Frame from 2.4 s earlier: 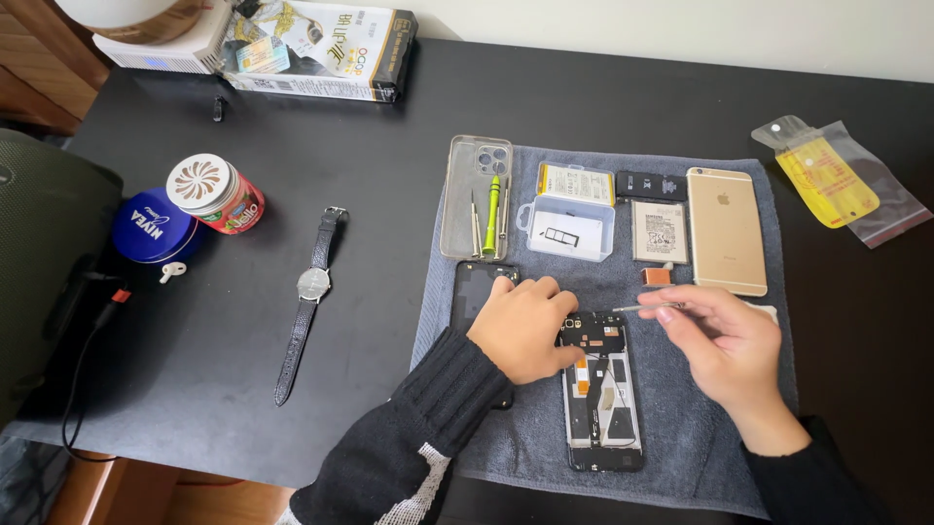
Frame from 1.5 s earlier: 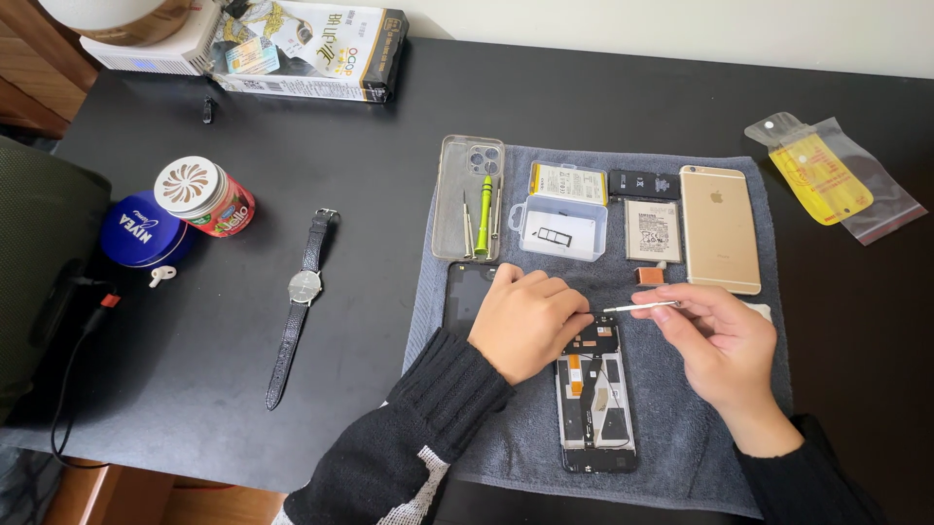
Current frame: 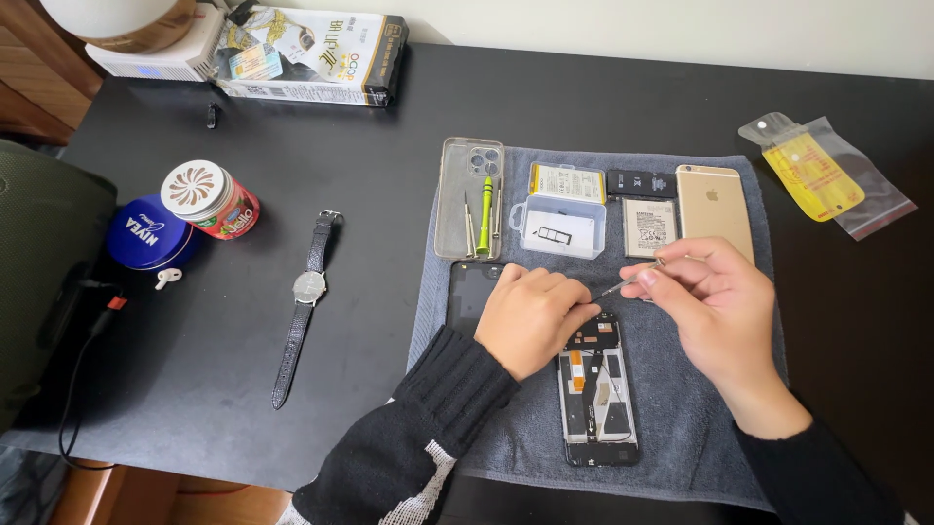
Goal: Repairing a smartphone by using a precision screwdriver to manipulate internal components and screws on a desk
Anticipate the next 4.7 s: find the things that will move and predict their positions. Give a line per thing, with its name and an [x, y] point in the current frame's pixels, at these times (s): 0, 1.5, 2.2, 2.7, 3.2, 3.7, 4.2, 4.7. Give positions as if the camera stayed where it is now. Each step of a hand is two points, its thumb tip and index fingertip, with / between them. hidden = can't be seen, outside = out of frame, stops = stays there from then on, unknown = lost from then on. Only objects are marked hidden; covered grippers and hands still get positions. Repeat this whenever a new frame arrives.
left hand: [594, 305]/[577, 309] [571, 300]/[583, 297] [571, 303]/[579, 298] [568, 307]/[576, 307] [565, 305]/[575, 301] [564, 305]/[570, 305] [562, 303]/[571, 302] [582, 304]/[583, 306]

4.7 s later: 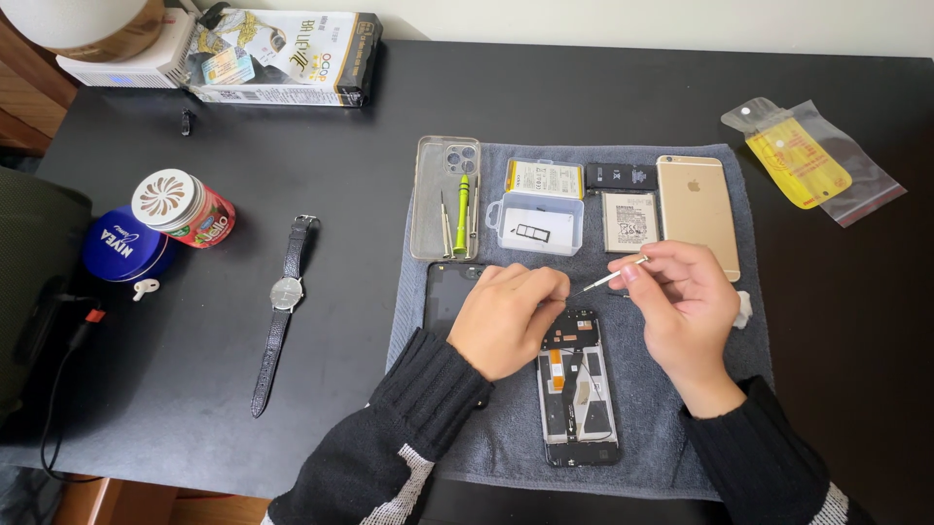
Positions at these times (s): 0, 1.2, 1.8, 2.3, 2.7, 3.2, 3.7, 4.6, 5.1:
silver precision screwdriver: [613, 274] [611, 278] [611, 281] [614, 279] [617, 280] [617, 279] [610, 280] [574, 292] [573, 290]
right hand: [631, 268]/[647, 252] [626, 273]/[645, 258] [631, 275]/[655, 266] [634, 273]/[658, 266] [638, 274]/[663, 266] [635, 274]/[659, 267] [626, 276]/[650, 266] [581, 291]/[581, 280] [577, 285]/[580, 275]

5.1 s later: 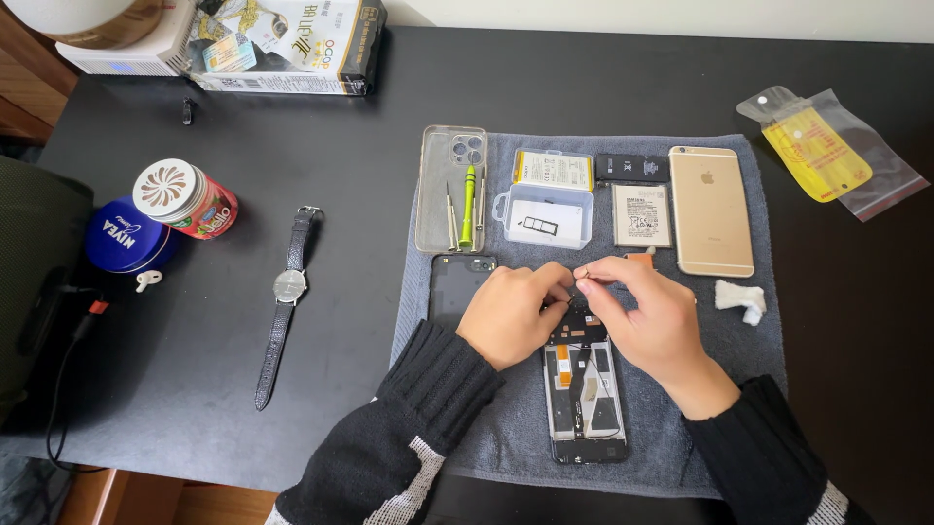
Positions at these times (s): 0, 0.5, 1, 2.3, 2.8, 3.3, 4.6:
left hand: [558, 304]/[566, 292] [552, 308]/[553, 308] [568, 338]/[556, 307] [557, 355]/[547, 310] stops

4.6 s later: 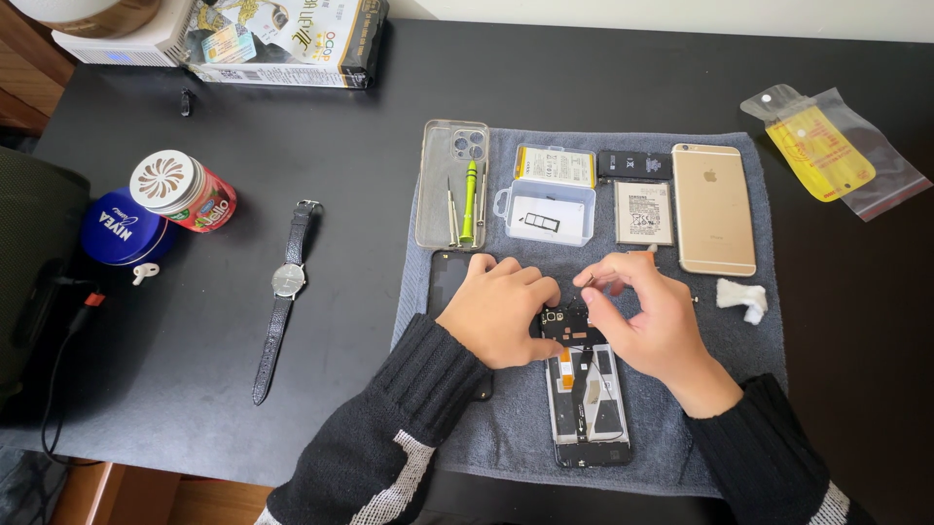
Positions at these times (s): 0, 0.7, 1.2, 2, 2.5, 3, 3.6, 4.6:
silver precision screwdriver: [585, 287] [582, 287] [584, 287] [577, 292] [577, 292] [585, 291] [620, 278] [622, 285]
opened black smartphone with exposed internals: [587, 384] [586, 384] [587, 383] [587, 383] [587, 384] [587, 383] [586, 346] [567, 321]
left hand: [555, 351]/[546, 308] [555, 350]/[546, 309] [555, 349]/[546, 308] [554, 349]/[545, 308] [555, 349]/[546, 308] [558, 347]/[550, 303] [554, 318]/[534, 278] [551, 357]/[539, 292]
right hand: [586, 287]/[595, 276] [585, 285]/[587, 271] [586, 284]/[588, 272] [581, 289]/[577, 278] [582, 290]/[578, 278] [587, 291]/[588, 279] [618, 276]/[638, 253] [629, 269]/[644, 244]

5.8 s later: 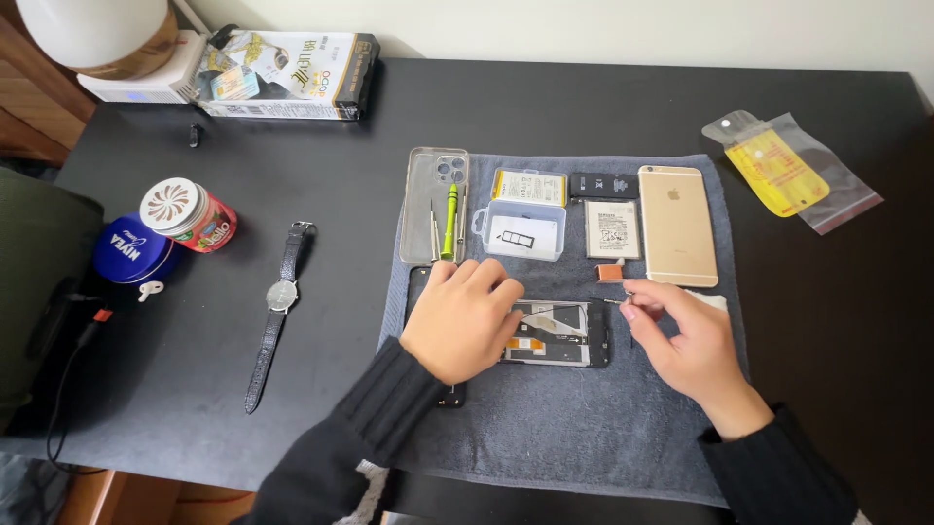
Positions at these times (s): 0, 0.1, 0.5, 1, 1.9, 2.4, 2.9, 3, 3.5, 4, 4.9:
silver precision screwdriver: [628, 302] [624, 303] [641, 293] [648, 290] [643, 297] [641, 299] [633, 305] stops
left hand: [513, 318]/[504, 306] [513, 303]/[507, 301] [544, 220]/[541, 220] [545, 223]/[540, 225] [564, 310]/[564, 311] [554, 294]/[565, 287] [522, 271]/[524, 273] [522, 278]/[528, 282] [534, 282]/[552, 270] [571, 319]/[584, 323] [579, 330]/[593, 310]
right hand: [627, 307]/[623, 289] [626, 308]/[618, 290] [641, 297]/[639, 277] [650, 291]/[649, 269] [650, 293]/[655, 267] [645, 296]/[652, 269] [640, 304]/[646, 280] [639, 305]/[646, 281] [640, 304]/[647, 280] [647, 306]/[671, 279] [653, 303]/[674, 284]

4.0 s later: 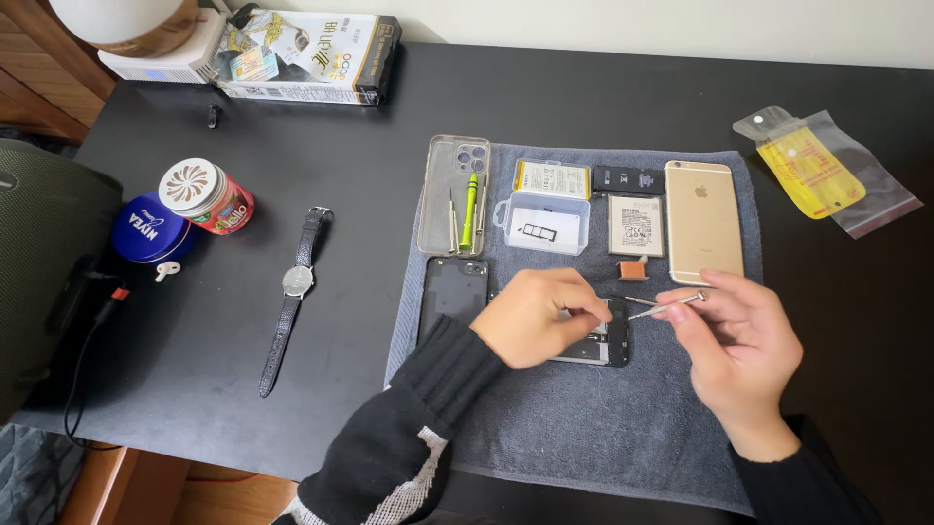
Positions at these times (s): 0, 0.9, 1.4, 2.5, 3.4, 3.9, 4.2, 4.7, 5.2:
silver precision screwdriver: [664, 306] [666, 308] [660, 315] [627, 343] stops
left hand: [594, 318]/[608, 322] [603, 329]/[619, 310] [606, 342]/[626, 319] [603, 359]/[610, 351] [579, 338]/[576, 329] [592, 376]/[601, 291] [588, 376]/[594, 299] stops
right hand: [676, 307]/[702, 280] [682, 304]/[705, 286] [666, 312]/[688, 293] [630, 343]/[631, 337] stops

